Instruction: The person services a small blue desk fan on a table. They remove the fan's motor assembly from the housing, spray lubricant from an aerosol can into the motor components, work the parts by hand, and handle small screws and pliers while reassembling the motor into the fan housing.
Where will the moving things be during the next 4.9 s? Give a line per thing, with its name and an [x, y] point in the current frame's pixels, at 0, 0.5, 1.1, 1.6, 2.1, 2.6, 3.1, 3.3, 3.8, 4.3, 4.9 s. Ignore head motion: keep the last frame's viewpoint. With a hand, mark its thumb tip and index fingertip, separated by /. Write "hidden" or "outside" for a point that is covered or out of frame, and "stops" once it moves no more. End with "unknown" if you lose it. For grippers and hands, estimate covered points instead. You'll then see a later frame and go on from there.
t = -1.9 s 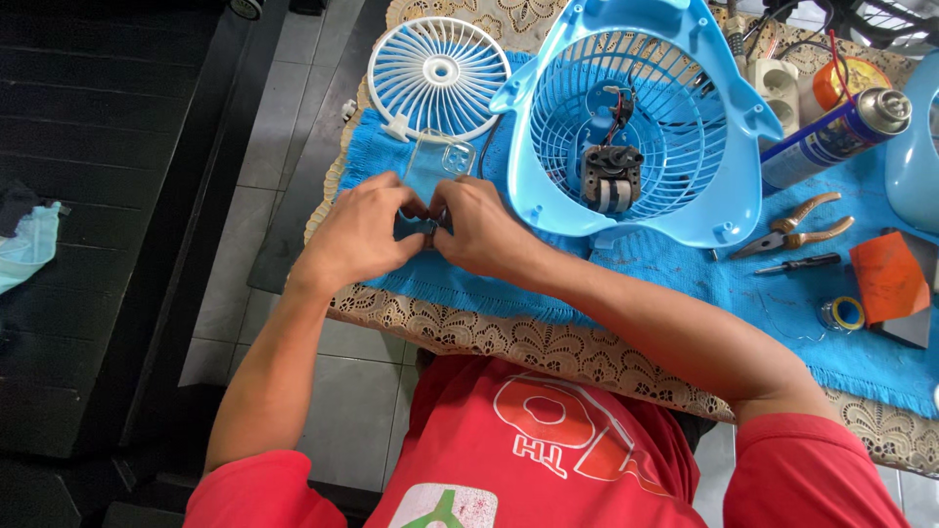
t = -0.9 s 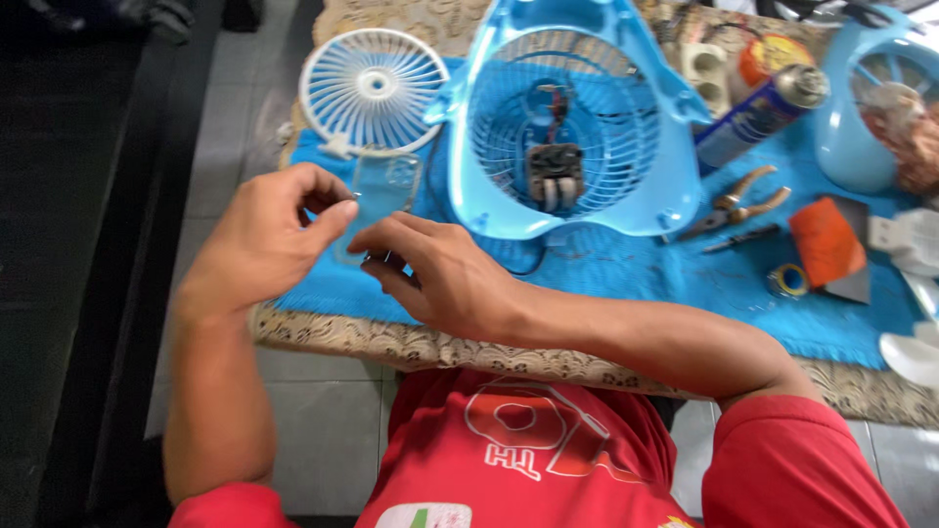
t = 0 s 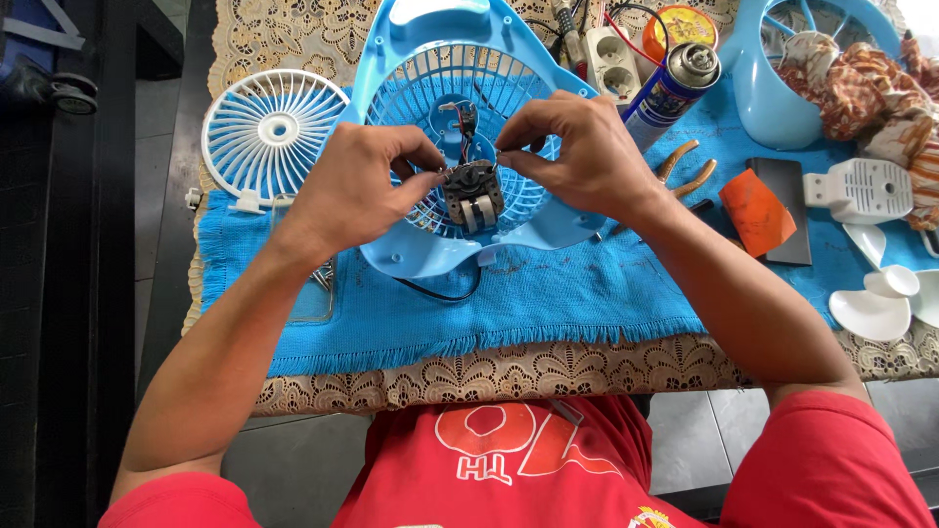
black screwdriver: hidden hidden hidden hidden hidden hidden [636, 110] [557, 102] [525, 103] [515, 119] [506, 136]
left hand: [435, 179]/[438, 164] [438, 175]/[441, 163] [450, 180]/[444, 166] [451, 187]/[447, 177] [458, 205]/[453, 159] [484, 206]/[473, 154] [482, 201]/[465, 156] [480, 202]/[462, 163] stops
right hand: [506, 161]/[507, 145] [500, 157]/[497, 142] [494, 168]/[495, 157] [498, 172]/[496, 163] [658, 120]/[664, 108] [591, 204]/[599, 184] [642, 162]/[649, 67] [548, 142]/[579, 42] [519, 131]/[547, 56] [513, 144]/[537, 77] [498, 153]/[494, 116]

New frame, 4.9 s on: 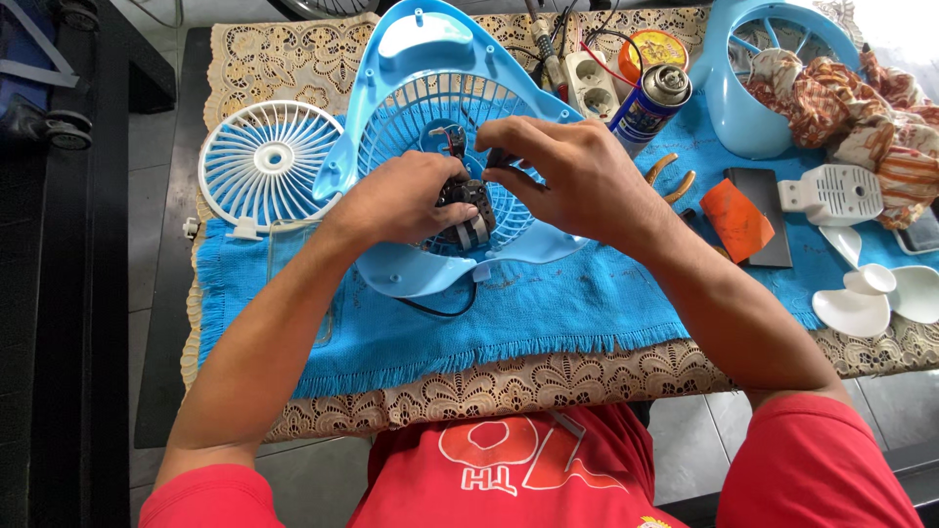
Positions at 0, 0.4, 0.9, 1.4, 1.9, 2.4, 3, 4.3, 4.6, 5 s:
black screwdriver: [494, 161] [495, 161] [488, 158] [499, 152] [514, 152] [504, 157] [500, 155] [508, 154] [503, 156] [512, 154]
left hand: [473, 218]/[460, 188] [481, 214]/[464, 177] [485, 186]/[479, 175] [500, 190]/[492, 164] [510, 185]/[513, 152] [506, 181]/[514, 158] [495, 177]/[507, 158] [504, 177]/[498, 160] [490, 178]/[503, 160] [501, 185]/[502, 161]
right hand: [488, 176]/[483, 144] [497, 164]/[500, 140] [486, 184]/[485, 144] [476, 166]/[503, 139] [499, 161]/[521, 144] [509, 157]/[511, 150] [504, 157]/[501, 140] [486, 175]/[519, 142] [507, 162]/[493, 142] [493, 162]/[519, 146]

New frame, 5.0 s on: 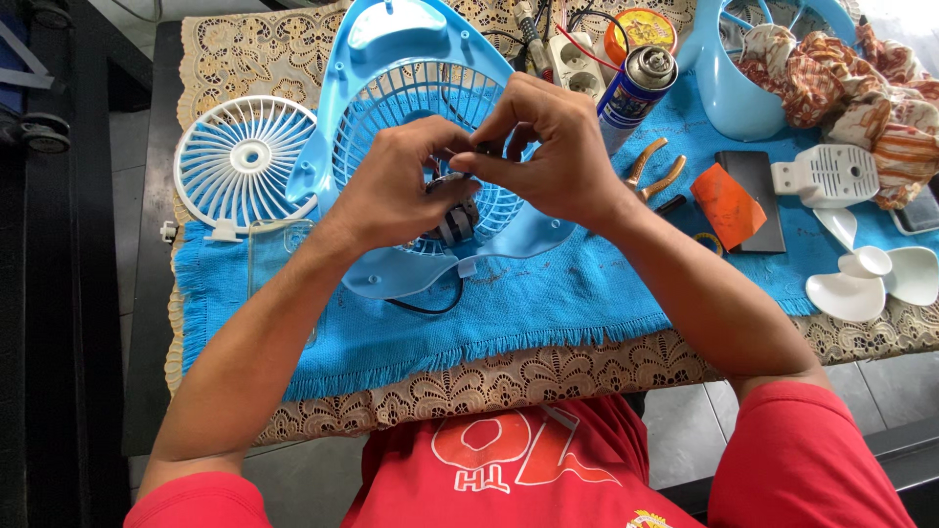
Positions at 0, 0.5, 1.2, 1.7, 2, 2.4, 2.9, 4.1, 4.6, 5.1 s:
black screwdriver: [481, 150] [466, 154] [459, 156] [482, 150] [487, 149] [488, 147] [437, 142] [397, 176] [386, 192] [394, 185]
left hand: [472, 183]/[472, 157] [459, 179]/[470, 160] [465, 182]/[469, 162] [456, 206]/[450, 160] [455, 207]/[448, 177] [454, 207]/[447, 178] [422, 191]/[428, 161] [397, 205]/[398, 185] stops
right hand: [460, 159]/[487, 141] [464, 166]/[456, 151] [466, 162]/[456, 144] [470, 168]/[477, 136] [468, 165]/[463, 153] [465, 166]/[463, 152] [445, 149]/[427, 131] [408, 177]/[376, 165] [401, 189]/[368, 183] [402, 189]/[381, 176]

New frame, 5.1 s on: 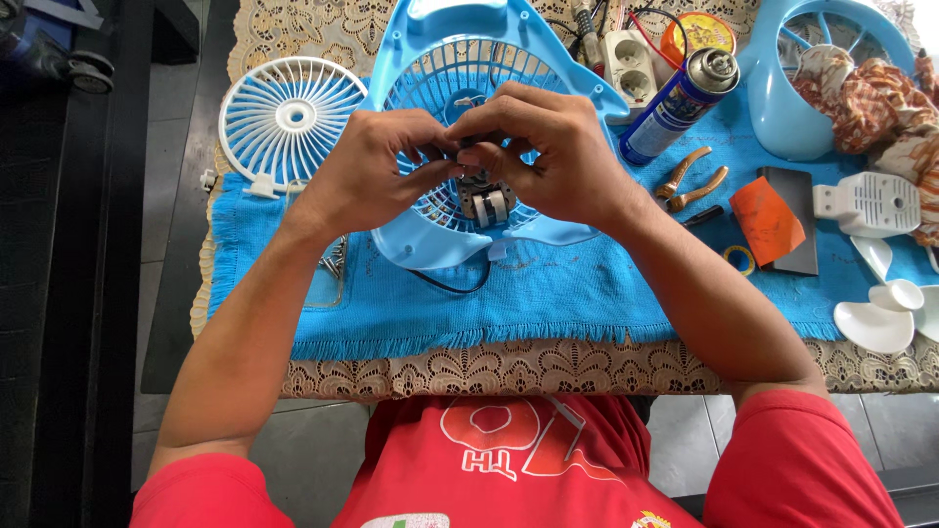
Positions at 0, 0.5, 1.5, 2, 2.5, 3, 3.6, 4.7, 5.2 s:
black screwdriver: [462, 145] [475, 136] [468, 131] [473, 135] [460, 136] [462, 134] [460, 148] [629, 225] [586, 258]
left hand: [464, 171]/[464, 149] [471, 170]/[466, 145] [464, 158]/[473, 138] [479, 158]/[468, 132] [458, 161]/[471, 143] [464, 160]/[463, 145] [471, 169]/[473, 149] [477, 227]/[457, 170] [470, 218]/[453, 165]
right hand: [472, 149]/[457, 132] [454, 151]/[480, 128] [466, 157]/[469, 113] [463, 144]/[490, 133] [470, 144]/[463, 121] [467, 156]/[462, 120] [471, 148]/[469, 135] [634, 181]/[637, 165] [600, 117]/[605, 99]

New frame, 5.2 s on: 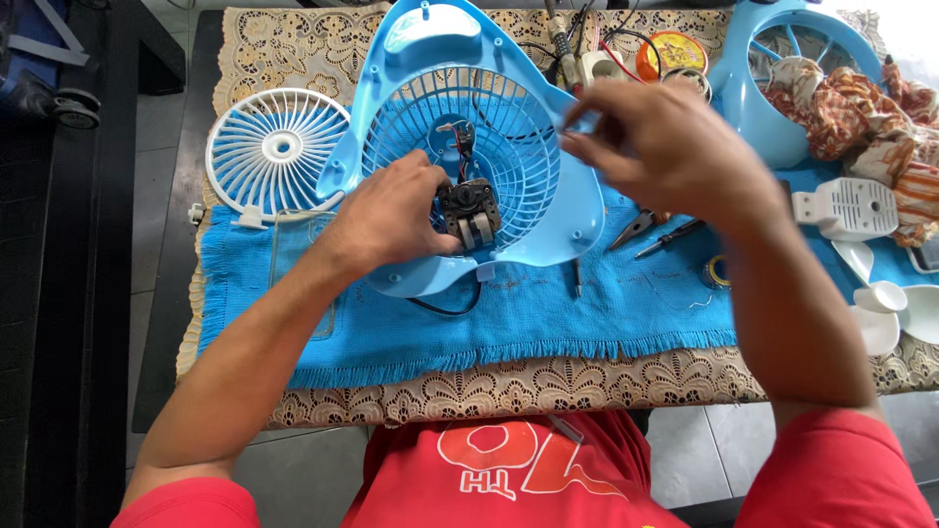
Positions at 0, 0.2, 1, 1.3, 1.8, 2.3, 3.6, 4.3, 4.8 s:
fan motor assembly with wires: [469, 214] [466, 212] [463, 200] [464, 190] [467, 195] [471, 197] [465, 205] [474, 208] [477, 208]
left hand: [455, 247]/[436, 196] [450, 248]/[434, 192] [448, 229]/[432, 192] [447, 227]/[435, 180] [447, 228]/[439, 179] [450, 230]/[446, 175] [448, 240]/[440, 184] [468, 165]/[430, 132] [453, 161]/[438, 106]
right hand: [575, 148]/[579, 130] [489, 156]/[473, 121] [467, 139]/[453, 115] [460, 125]/[451, 101] [462, 136]/[448, 114] [467, 142]/[444, 114] [483, 127]/[452, 97] [472, 137]/[463, 113] [483, 130]/[468, 105]

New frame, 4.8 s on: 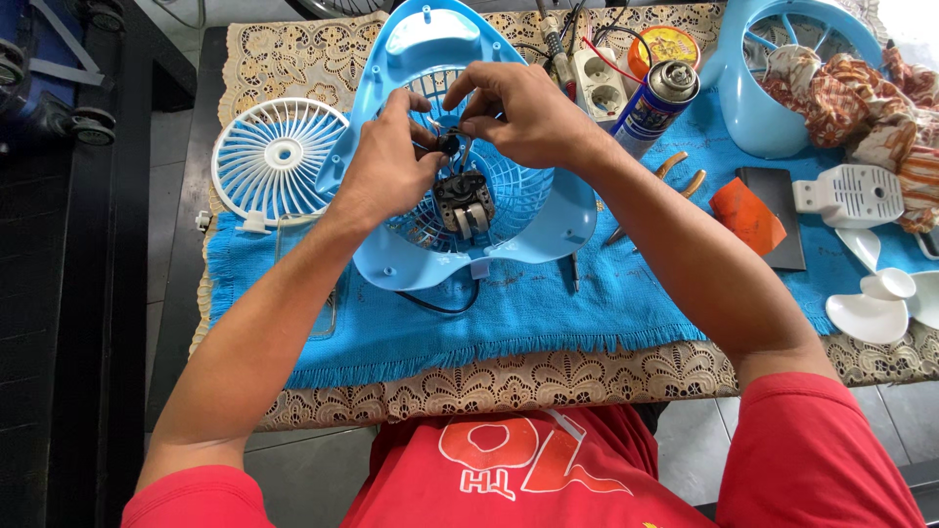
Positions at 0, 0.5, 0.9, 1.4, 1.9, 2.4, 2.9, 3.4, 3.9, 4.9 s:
left hand: [441, 158]/[424, 106] [439, 151]/[427, 106] [426, 161]/[420, 135] [428, 158]/[420, 131] [441, 141]/[428, 110] [435, 144]/[425, 105] [434, 142]/[428, 111] [439, 151]/[433, 114] [419, 156]/[412, 137] [439, 148]/[427, 141]
right hand: [467, 127]/[451, 103] [463, 127]/[452, 114] [450, 124]/[454, 117] [453, 121]/[450, 116] [453, 124]/[443, 112] [448, 136]/[446, 116] [445, 129]/[443, 120] [443, 131]/[440, 120] [455, 133]/[456, 127] [468, 132]/[463, 127]

